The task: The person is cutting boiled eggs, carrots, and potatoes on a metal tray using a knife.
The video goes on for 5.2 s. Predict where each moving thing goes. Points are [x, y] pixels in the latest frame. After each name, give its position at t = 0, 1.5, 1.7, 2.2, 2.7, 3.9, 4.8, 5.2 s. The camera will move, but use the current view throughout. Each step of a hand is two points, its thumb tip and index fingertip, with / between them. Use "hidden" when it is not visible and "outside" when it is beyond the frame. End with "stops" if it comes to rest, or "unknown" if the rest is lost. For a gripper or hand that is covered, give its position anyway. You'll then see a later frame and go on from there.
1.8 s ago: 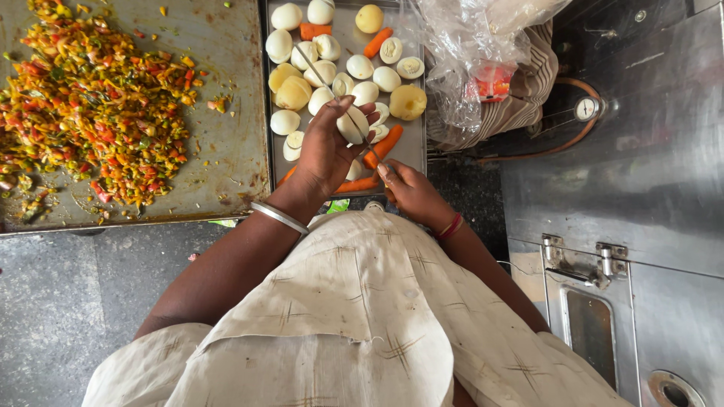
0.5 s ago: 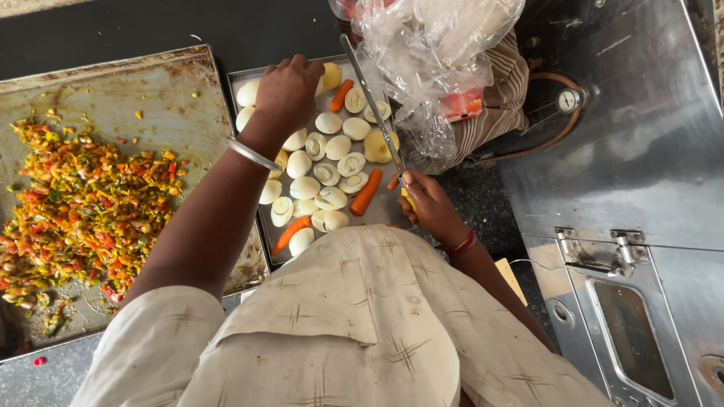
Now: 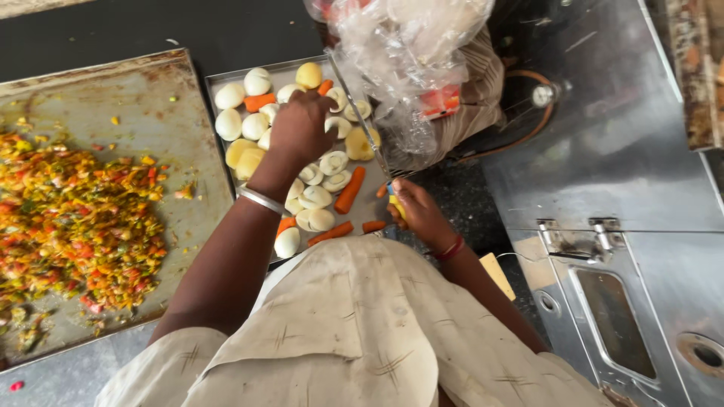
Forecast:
knife with yellow and blue handle: [370, 138] [374, 150] [377, 150] [372, 145] [381, 132] [426, 124] [424, 144] [425, 146]
thick peeled carrot: [350, 190] [350, 190] [350, 190] [350, 190] [350, 190] [350, 190] [364, 186] [372, 203]
left hand: [335, 127]/[332, 105] [352, 198]/[348, 170] [350, 199]/[345, 176] [344, 194]/[337, 175] [345, 199]/[343, 185] [338, 196]/[336, 186] [370, 210]/[354, 186] [371, 212]/[361, 190]
right hand: [396, 184]/[383, 196] [398, 190]/[390, 206] [395, 190]/[391, 204] [391, 186]/[392, 201] [391, 171]/[377, 160] [420, 162]/[413, 161] [407, 191]/[416, 202] [415, 191]/[420, 203]

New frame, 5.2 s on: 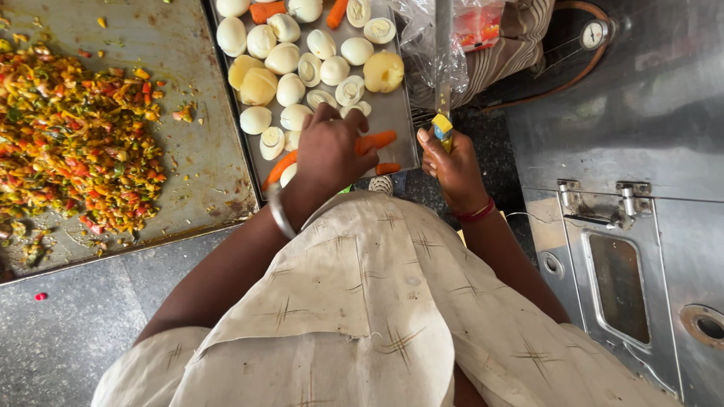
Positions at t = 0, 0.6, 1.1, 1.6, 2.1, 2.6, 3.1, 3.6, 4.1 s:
knife with yellow and blue handle: [442, 79] [436, 107] [398, 88] [418, 80] [390, 86] [389, 91] [396, 96] [388, 99] [379, 98]
thick peeled carrot: [372, 141] [386, 139] [413, 128] [398, 117] [380, 127] [375, 127] [379, 130] [375, 131] [364, 127]
left hand: [370, 154]/[362, 127] [386, 149]/[371, 136] [385, 132]/[380, 124] [355, 130]/[359, 119] [347, 129]/[352, 115] [351, 136]/[358, 121] [360, 150]/[361, 132] [356, 145]/[356, 129] [348, 142]/[346, 125]
right hand: [423, 134]/[427, 148] [432, 158]/[441, 175] [447, 138]/[433, 129] [436, 119]/[421, 120] [403, 139]/[386, 131] [394, 133]/[382, 146] [394, 133]/[377, 143] [387, 131]/[385, 157] [369, 152]/[376, 134]

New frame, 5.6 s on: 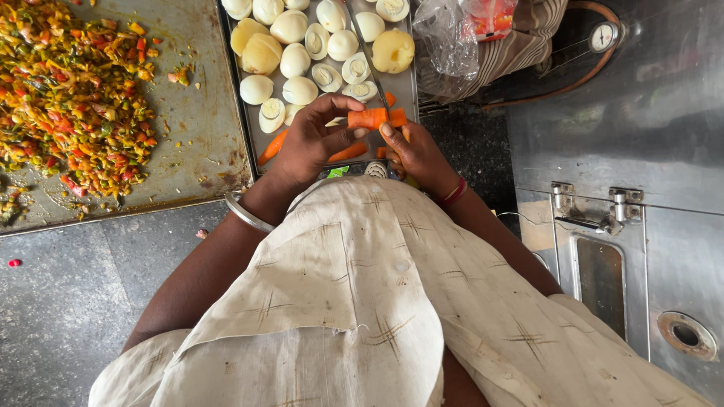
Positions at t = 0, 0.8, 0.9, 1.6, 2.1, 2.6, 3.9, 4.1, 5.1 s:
knife with yellow and blue handle: [378, 85] [378, 84] [378, 85] [374, 91] [368, 87] [367, 87] [371, 93] [380, 95] [414, 91]
left hand: [362, 135]/[359, 108] [370, 141]/[364, 117] [371, 141]/[364, 118] [368, 137]/[362, 115] [364, 134]/[357, 105] [372, 143]/[371, 115] [377, 143]/[372, 119] [370, 139]/[368, 108] [351, 157]/[352, 135]
right hand: [383, 124]/[375, 140] [383, 127]/[370, 130] [385, 126]/[371, 128] [384, 126]/[367, 142] [377, 131]/[364, 141] [379, 128]/[365, 134] [386, 129]/[373, 141] [381, 131]/[379, 151] [412, 107]/[405, 131]

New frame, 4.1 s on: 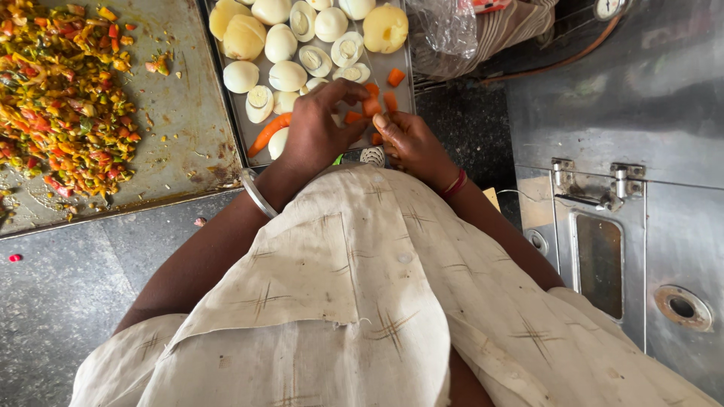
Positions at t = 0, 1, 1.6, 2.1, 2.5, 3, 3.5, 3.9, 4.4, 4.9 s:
knife with yellow and blue handle: [376, 79] [411, 74] [377, 71] [371, 72] [379, 73] [373, 73] [368, 76] [366, 73] [357, 74] [366, 74]
long thin peeled carrot: hidden [354, 131] [361, 112] [364, 119] [372, 115] [365, 113] [366, 118] [356, 112] [365, 118] [359, 108]
left hand: [367, 126]/[363, 94] [347, 145]/[347, 123] [367, 124]/[364, 92] [368, 136]/[362, 108] [365, 135]/[362, 106] [363, 131]/[357, 107] [366, 133]/[356, 112] [359, 128]/[355, 103] [365, 132]/[358, 112] [357, 121]/[357, 99]
right hand: [378, 118]/[376, 139] [410, 91]/[403, 117] [387, 114]/[372, 123] [389, 113]/[375, 133] [394, 106]/[375, 129] [388, 113]/[389, 144] [379, 115]/[367, 127] [384, 109]/[378, 133] [372, 117]/[358, 127] [378, 109]/[375, 137]

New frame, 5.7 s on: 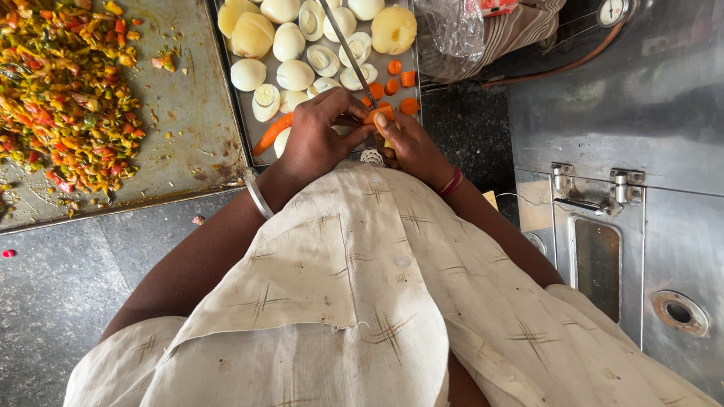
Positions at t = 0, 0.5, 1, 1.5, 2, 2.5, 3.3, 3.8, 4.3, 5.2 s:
knife with yellow and blue handle: [361, 77] [357, 77] [413, 75] [413, 68] [413, 69] [411, 67] [383, 68] [377, 71] [363, 75] [378, 75]
short carrot piece: [384, 139] [384, 139] [384, 139] [397, 133] [408, 129] [403, 131] [394, 115] [392, 114] [384, 118] hidden
left hand: [369, 131]/[359, 117] [374, 133]/[362, 118] [370, 139]/[370, 120] [386, 134]/[389, 128] [403, 136]/[392, 125] [397, 136]/[389, 122] [382, 134]/[381, 111] [380, 131]/[379, 108] [374, 135]/[372, 115] [353, 121]/[350, 99]
right hand: [381, 116]/[368, 135] [385, 111]/[371, 140] [429, 89]/[409, 126] [430, 101]/[412, 132] [428, 102]/[410, 130] [426, 103]/[413, 131] [390, 121]/[382, 126] [398, 118]/[384, 135] [382, 124]/[378, 140] [379, 123]/[381, 132]

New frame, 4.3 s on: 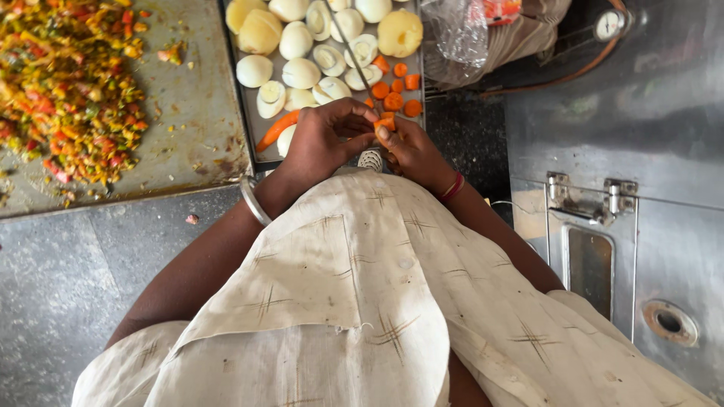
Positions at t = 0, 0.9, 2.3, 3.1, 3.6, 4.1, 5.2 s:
knife with yellow and blue handle: [363, 79] [379, 80] [424, 78] [465, 79] [467, 86] [479, 73] [384, 69]
curved tapered carrot: [276, 129] [276, 129] [268, 131] [367, 128] [379, 113] [383, 96] [372, 105]
left hand: [373, 139]/[371, 119] [352, 124]/[350, 102] [247, 142]/[243, 137] [341, 132]/[348, 116] [350, 120]/[360, 102] [351, 106]/[363, 88] [357, 117]/[357, 99]
right hand: [380, 129]/[376, 144] [377, 127]/[379, 136] [448, 76]/[406, 105] [509, 73]/[464, 89] [459, 109]/[444, 141] [468, 86]/[442, 92] [399, 103]/[378, 115]

